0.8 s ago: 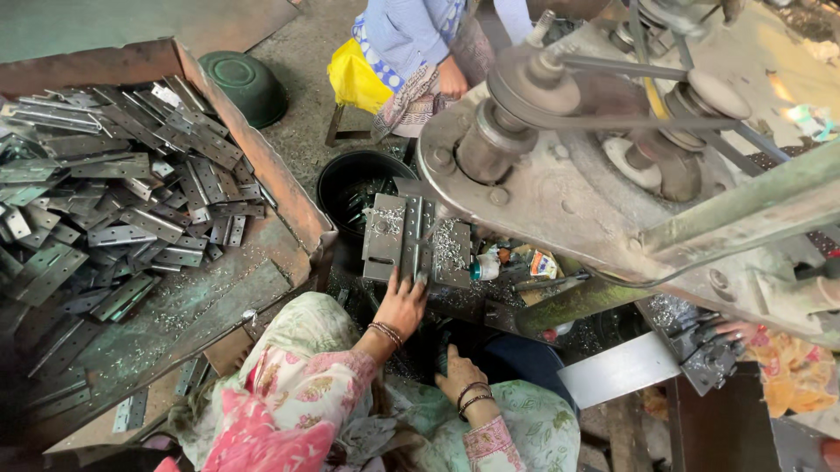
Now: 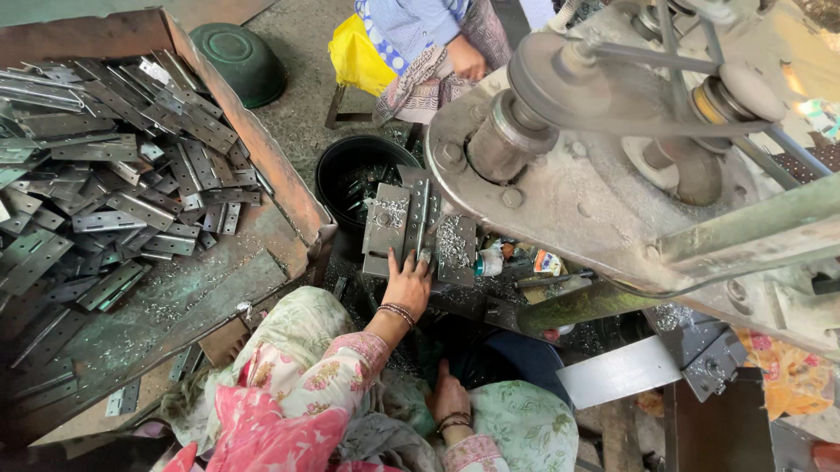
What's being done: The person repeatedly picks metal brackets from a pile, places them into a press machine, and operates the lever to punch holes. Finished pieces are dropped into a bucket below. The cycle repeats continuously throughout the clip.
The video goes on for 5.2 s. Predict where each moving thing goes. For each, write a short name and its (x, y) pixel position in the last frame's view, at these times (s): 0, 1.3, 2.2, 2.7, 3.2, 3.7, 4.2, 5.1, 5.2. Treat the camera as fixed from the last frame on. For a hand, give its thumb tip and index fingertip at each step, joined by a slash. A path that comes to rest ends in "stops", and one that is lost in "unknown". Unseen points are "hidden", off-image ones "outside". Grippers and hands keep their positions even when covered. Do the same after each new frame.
steel hinge with holes: (423, 222) (422, 209) (423, 214) (425, 211) (420, 248) (418, 257) (415, 271) (420, 256) (420, 252)
dark lever handle: (437, 362) (433, 366) (437, 364) (436, 365) (442, 350) (442, 350) (438, 340) (439, 352) (440, 354)
left hand: (425, 282)/(427, 263) (417, 264)/(414, 256) (417, 245)/(416, 236) (423, 235)/(421, 228) (415, 288)/(409, 270) (411, 290)/(411, 278) (418, 292)/(421, 277) (417, 287)/(414, 270) (417, 288)/(412, 274)
right hand: (428, 388)/(447, 356) (424, 385)/(446, 355) (427, 382)/(448, 354) (420, 384)/(444, 354) (437, 377)/(452, 352) (435, 375)/(452, 348) (435, 354)/(452, 327) (427, 316)/(429, 293) (433, 336)/(441, 310)

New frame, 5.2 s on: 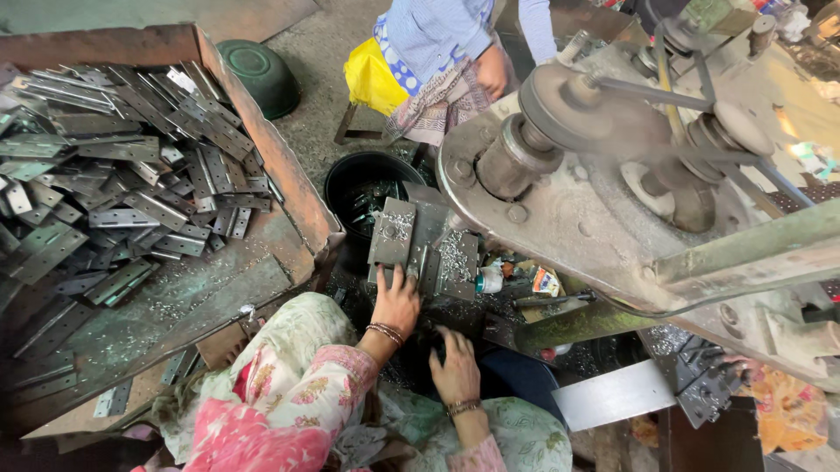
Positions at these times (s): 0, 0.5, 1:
right hand: (431, 350)/(440, 324) (425, 398)/(446, 368) (426, 397)/(444, 368)

